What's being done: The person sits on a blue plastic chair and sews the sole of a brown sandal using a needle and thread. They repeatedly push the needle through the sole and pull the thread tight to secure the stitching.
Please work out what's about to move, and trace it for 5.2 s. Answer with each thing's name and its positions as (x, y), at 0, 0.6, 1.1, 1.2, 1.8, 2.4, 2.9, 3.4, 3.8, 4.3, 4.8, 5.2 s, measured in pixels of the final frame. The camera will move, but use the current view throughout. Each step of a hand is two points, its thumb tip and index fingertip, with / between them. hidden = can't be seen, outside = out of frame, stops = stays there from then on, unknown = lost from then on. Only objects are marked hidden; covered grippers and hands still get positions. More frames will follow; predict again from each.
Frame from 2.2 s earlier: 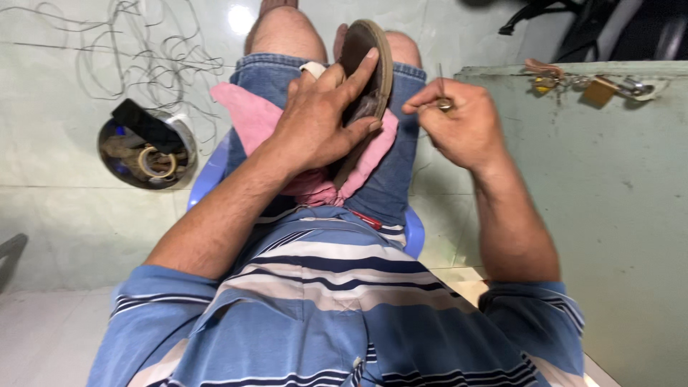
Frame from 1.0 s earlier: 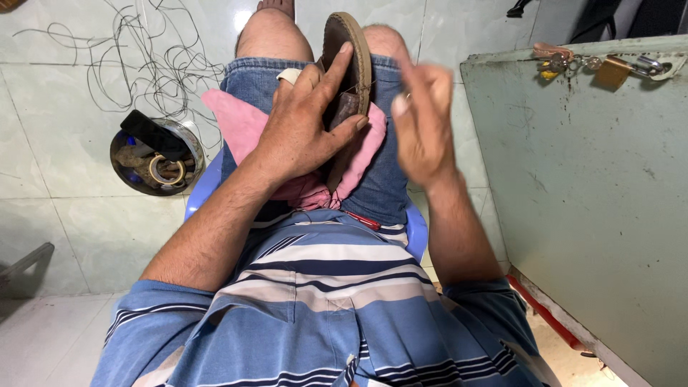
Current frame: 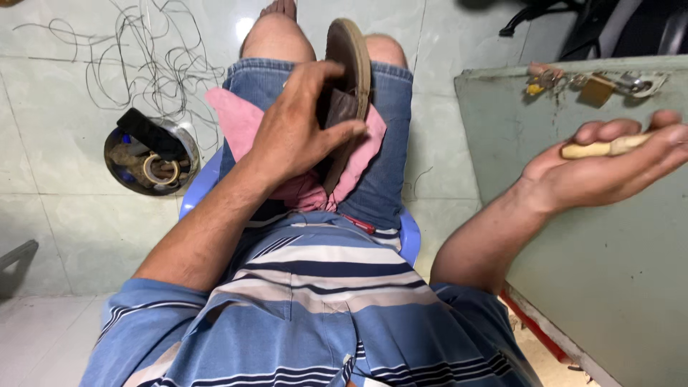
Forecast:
wooden-handled sewing awl: (615, 146) (403, 98) (431, 83) (452, 66) (430, 111) (437, 94) (450, 91) (454, 112) (419, 101) (416, 88) (402, 132) (394, 133)
black sewing thread: hidden (368, 92) (371, 128) (372, 135) (376, 176) (383, 111) (383, 113) (379, 129) (375, 110) (370, 87) stops
left hand: (360, 126)/(342, 67) (329, 119)/(321, 123) (372, 190)/(375, 178) (380, 209)/(380, 189) outside (366, 135)/(352, 77) (362, 122)/(356, 71) (367, 123)/(356, 74) (366, 120)/(356, 69) stops
right hand: (664, 136)/(674, 115) (378, 87)/(378, 79) (402, 76)/(402, 80) (422, 59)/(421, 62) (394, 104)/(403, 98) (450, 61)/(434, 77) (447, 65)/(439, 84) (450, 72)/(446, 84) (385, 86)/(400, 67) (385, 77)/(394, 60) (390, 123)/(391, 101) (378, 120)/(378, 99)

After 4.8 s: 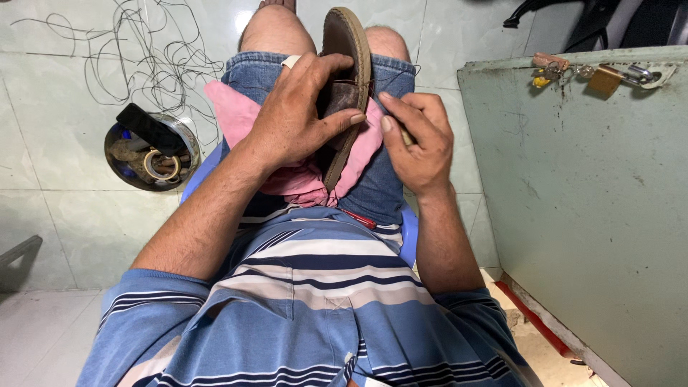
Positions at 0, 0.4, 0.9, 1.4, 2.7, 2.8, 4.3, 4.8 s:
wooden-handled sewing awl: (400, 128) (392, 129) (451, 115) (399, 131) (410, 113) (392, 116) hidden (405, 122)
black sewing thread: (363, 83) (362, 84) (361, 84) (363, 85) hidden hidden (292, 49) (371, 120)
left hand: (360, 117)/(348, 64) (360, 117)/(348, 65) (360, 118)/(350, 65) (362, 118)/(349, 64) (332, 121)/(325, 65) (321, 117)/(316, 78) (192, 7)/(196, 19) (356, 135)/(339, 74)
right hand: (388, 119)/(388, 96) (375, 116)/(375, 95) (438, 107)/(460, 77) (377, 119)/(378, 96) (385, 105)/(391, 82) (371, 107)/(381, 84) unknown

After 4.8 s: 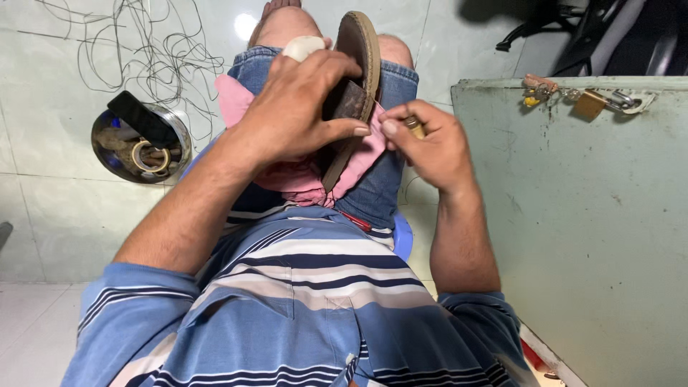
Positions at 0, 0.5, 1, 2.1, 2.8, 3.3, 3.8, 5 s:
wooden-handled sewing awl: (413, 125) (436, 98) (414, 114) (401, 101) (390, 137) (433, 141) (437, 112) (434, 101)
black sewing thread: (380, 120) (385, 97) (377, 101) hidden (371, 92) (369, 91) hidden (355, 77)
left hand: (365, 134)/(353, 73) (358, 114)/(343, 82) (360, 114)/(351, 80) (362, 116)/(348, 84) (358, 116)/(347, 82) (357, 115)/(346, 80) (327, 108)/(325, 70) (361, 102)/(337, 47)
right hand: (386, 122)/(386, 123) (441, 51)/(437, 70) (394, 96)/(398, 111) (371, 95)/(384, 71) (376, 125)/(380, 100) (440, 123)/(451, 88) (437, 107)/(430, 91) (428, 82)/(414, 98)

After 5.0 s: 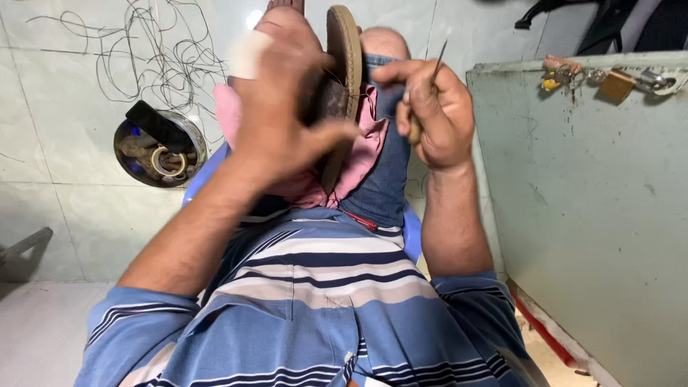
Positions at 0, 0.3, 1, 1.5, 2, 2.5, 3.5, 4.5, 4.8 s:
brown sandal: (342, 95) (339, 94) (333, 96) (336, 84) (337, 85) (335, 96) (334, 95) (327, 107) (327, 105)
wooden-handled sewing awl: (424, 99) (405, 93) (436, 97) (510, 96) (396, 122) (383, 137) (380, 133) (657, 131) (464, 103)
black sewing thread: (338, 80) (361, 94) (374, 112) (253, 35) (263, 35) (259, 37) (257, 36) (362, 97) (356, 100)
left hand: (347, 105)/(315, 50) (362, 126)/(330, 75) (353, 124)/(318, 84) (360, 96)/(328, 69) (340, 87)/(330, 67) (319, 76)/(328, 69) (321, 78)/(328, 69) (314, 84)/(323, 73) (289, 90)/(331, 60)
right hand: (415, 80)/(403, 97) (391, 63)/(392, 85) (446, 57)/(441, 63) (496, 78)/(513, 59) (387, 122)/(389, 89) (365, 126)/(362, 101) (365, 121)/(360, 102) outside (498, 92)/(486, 76)

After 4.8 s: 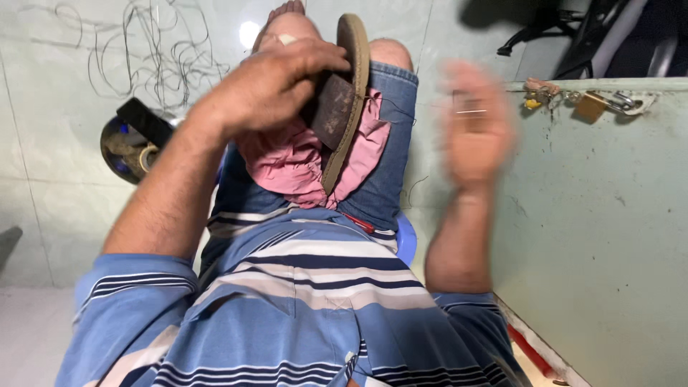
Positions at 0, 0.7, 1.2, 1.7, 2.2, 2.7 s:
brown sandal: (343, 103) (344, 97) (357, 111) (372, 111) (389, 111) (400, 99)
wooden-handled sewing awl: (469, 110) (412, 105) (409, 45) (431, 64) (453, 82) (474, 99)
black sewing thread: (371, 100) (375, 95) (365, 126) (352, 164) (308, 153) hidden
left hand: (309, 86)/(350, 61) (295, 23)/(287, 38) (307, 142)/(280, 108) (312, 199)/(311, 166) (298, 165)/(292, 169) (233, 128)/(210, 81)
right hand: (499, 102)/(491, 85) (388, 99)/(389, 97) (386, 49)/(387, 15) unknown

